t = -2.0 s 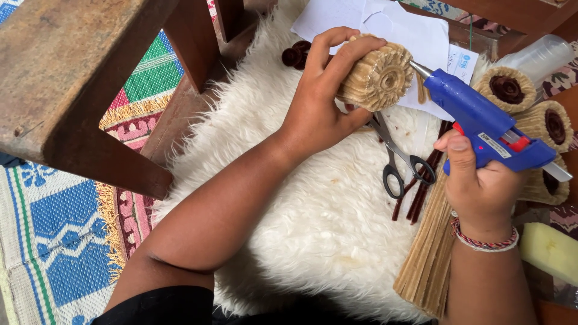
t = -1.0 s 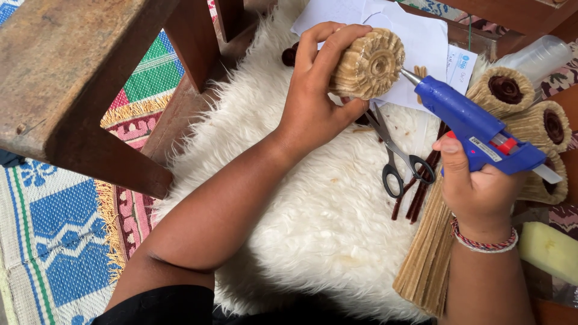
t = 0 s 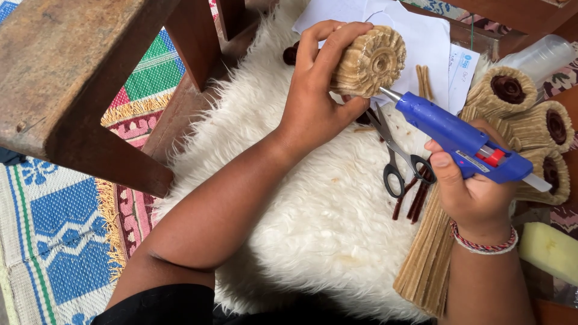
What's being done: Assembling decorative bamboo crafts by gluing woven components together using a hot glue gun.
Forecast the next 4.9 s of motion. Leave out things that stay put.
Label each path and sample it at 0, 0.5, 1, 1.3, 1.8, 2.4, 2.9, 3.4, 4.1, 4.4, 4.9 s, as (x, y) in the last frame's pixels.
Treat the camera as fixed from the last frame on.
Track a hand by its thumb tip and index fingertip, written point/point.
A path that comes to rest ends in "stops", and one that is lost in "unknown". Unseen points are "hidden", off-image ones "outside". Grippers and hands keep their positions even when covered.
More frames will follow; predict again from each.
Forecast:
blue hot glue gun: (458, 138) (454, 138) (452, 141) (447, 143) (453, 138) (463, 134) (456, 138) (461, 136) (469, 135) (472, 133) (475, 130)
tan ribbed woven cup: (369, 61) (371, 63) (373, 67) (373, 65) (369, 62) (371, 65) (372, 69) (377, 78) (383, 86) (384, 87) (379, 81)
left hand: (364, 93)/(367, 31) (369, 93)/(368, 34) (365, 98)/(372, 38) (362, 99)/(371, 37) (361, 93)/(366, 30) (362, 95)/(369, 35) (361, 96)/(373, 40) (363, 105)/(383, 51) (368, 112)/(390, 58) (366, 114)/(391, 59) (363, 108)/(385, 54)
right hand: (439, 149)/(433, 146) (436, 149)/(433, 145) (431, 152)/(433, 142) (428, 150)/(433, 143) (430, 148)/(438, 142) (425, 144)/(442, 133) (428, 140)/(442, 138) (428, 141)/(442, 138) (439, 138)/(455, 136) (442, 136)/(455, 152) (437, 134)/(454, 139)

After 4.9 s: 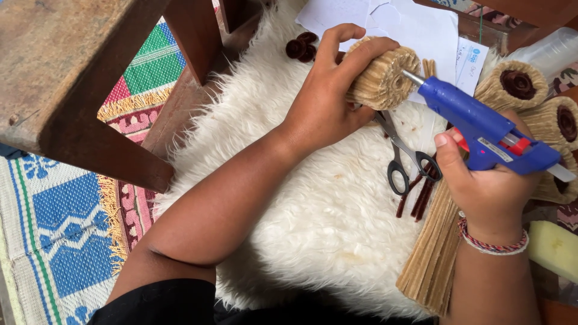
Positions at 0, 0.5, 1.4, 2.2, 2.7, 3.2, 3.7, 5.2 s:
blue hot glue gun: (484, 126) (490, 126) (497, 123) (500, 123) (499, 126) (504, 125) (503, 126) (494, 128)
tan ribbed woven cup: (385, 75) (389, 80) (390, 79) (392, 81) (393, 81) (396, 80) (390, 70) (391, 73)
left hand: (367, 103)/(392, 46) (373, 108)/(396, 52) (365, 106)/(401, 43) (366, 108)/(398, 44) (369, 108)/(400, 54) (366, 110)/(400, 55) (368, 100)/(391, 47) (370, 105)/(387, 46)
right hand: (444, 130)/(462, 135) (453, 130)/(476, 124) (456, 127)/(471, 140) (456, 128)/(480, 129) (459, 125)/(465, 140) (470, 126)/(474, 145) (481, 135)/(479, 147) (451, 131)/(456, 142)

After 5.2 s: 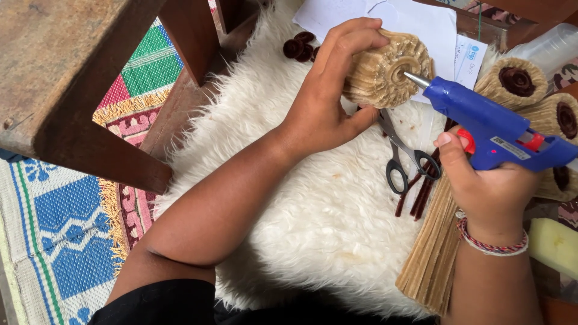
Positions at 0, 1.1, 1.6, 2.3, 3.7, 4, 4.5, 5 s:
blue hot glue gun: (492, 125) (503, 113) (505, 123) (501, 117) (502, 111) (500, 113) (517, 109) (503, 120)
tan ribbed woven cup: (387, 70) (397, 90) (385, 72) (389, 77) (397, 80) (395, 80) (393, 79) (390, 72)
left hand: (367, 103)/(383, 44) (386, 122)/(396, 59) (372, 106)/(377, 42) (376, 109)/(385, 47) (388, 108)/(401, 68) (390, 112)/(405, 72) (381, 110)/(401, 72) (379, 105)/(399, 67)
right hand: (448, 128)/(454, 140) (451, 139)/(455, 155) (457, 130)/(486, 111) (451, 128)/(466, 117) (450, 130)/(457, 128) (449, 131)/(460, 131) (465, 132)/(474, 129) (457, 129)/(468, 136)

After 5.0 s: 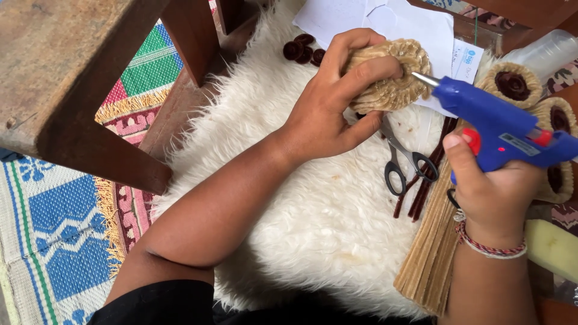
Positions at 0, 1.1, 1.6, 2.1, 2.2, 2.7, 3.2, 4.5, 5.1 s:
blue hot glue gun: (499, 124) (493, 124) (463, 133) (451, 141) (448, 141) (459, 144) (457, 138) outside outside
tan ribbed woven cup: (389, 76) (388, 84) (367, 87) (363, 91) (362, 91) (359, 87) stops
left hand: (378, 108)/(399, 70) (392, 113)/(357, 9) (374, 89)/(328, 9) (371, 86)/(328, 14) (371, 90)/(330, 15) (360, 92)/(327, 16) (334, 68)/(320, 9) (303, 53)/(315, 48) (306, 51)/(329, 25)
right hand: (454, 132)/(465, 139) (447, 135)/(459, 125) (428, 142)/(442, 147) (422, 142)/(446, 148) (423, 143)/(444, 151) (429, 145)/(450, 142) (427, 142)/(451, 144) outside (563, 243)/outside

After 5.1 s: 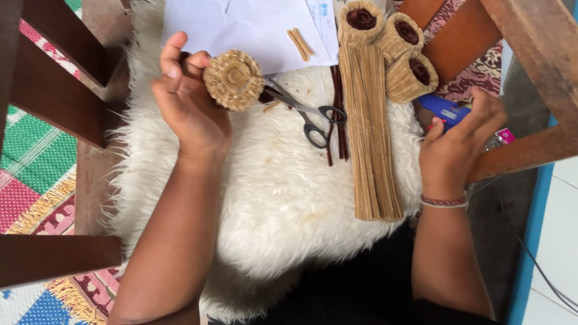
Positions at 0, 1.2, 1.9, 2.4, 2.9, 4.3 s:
blue hot glue gun: (449, 112) (451, 128) stops
tan ribbed woven cup: (233, 80) (256, 67) (249, 52) (258, 88) (262, 103) (262, 103)
long tan pipe cleaner strip: hidden hidden hidden hidden (446, 55) (361, 153)
left hand: (173, 73)/(182, 41) (209, 74)/(207, 42) (229, 62)/(240, 43) (238, 81)/(246, 77) (224, 80)/(226, 83) (357, 159)/(353, 159)
right hand: (444, 120)/(471, 90) (269, 96)/(266, 40) (404, 83)/(395, 88) (388, 102)/(388, 104) (443, 58)/(434, 59) (369, 143)/(365, 155)

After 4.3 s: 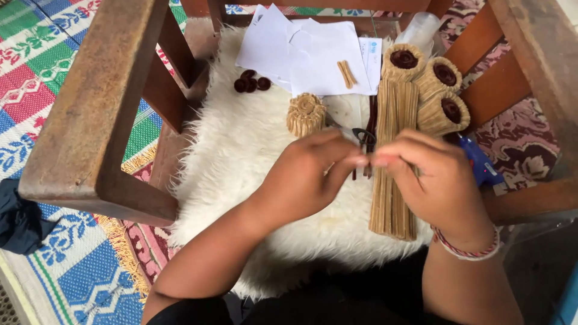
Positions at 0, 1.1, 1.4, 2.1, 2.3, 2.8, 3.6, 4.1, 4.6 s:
long tan pipe cleaner strip: (370, 160) (402, 223) (387, 245) (305, 184) (308, 168) (377, 153) (347, 185) (323, 254) (333, 229)
left hand: (364, 161)/(363, 163) (351, 250)/(364, 240) (341, 260)/(347, 255) (259, 153)/(253, 165) (228, 134)/(222, 152) (284, 148)/(273, 171) (317, 169)/(298, 180) (319, 168)/(313, 184) (319, 160)/(309, 178)
right hand: (379, 154)/(376, 163) (437, 202)/(428, 201) (430, 231)/(419, 233) (332, 205)/(329, 200) (349, 194)/(348, 193) (471, 160)/(467, 187) (381, 191)/(375, 173) (340, 185)/(342, 181) (343, 178)/(343, 174)

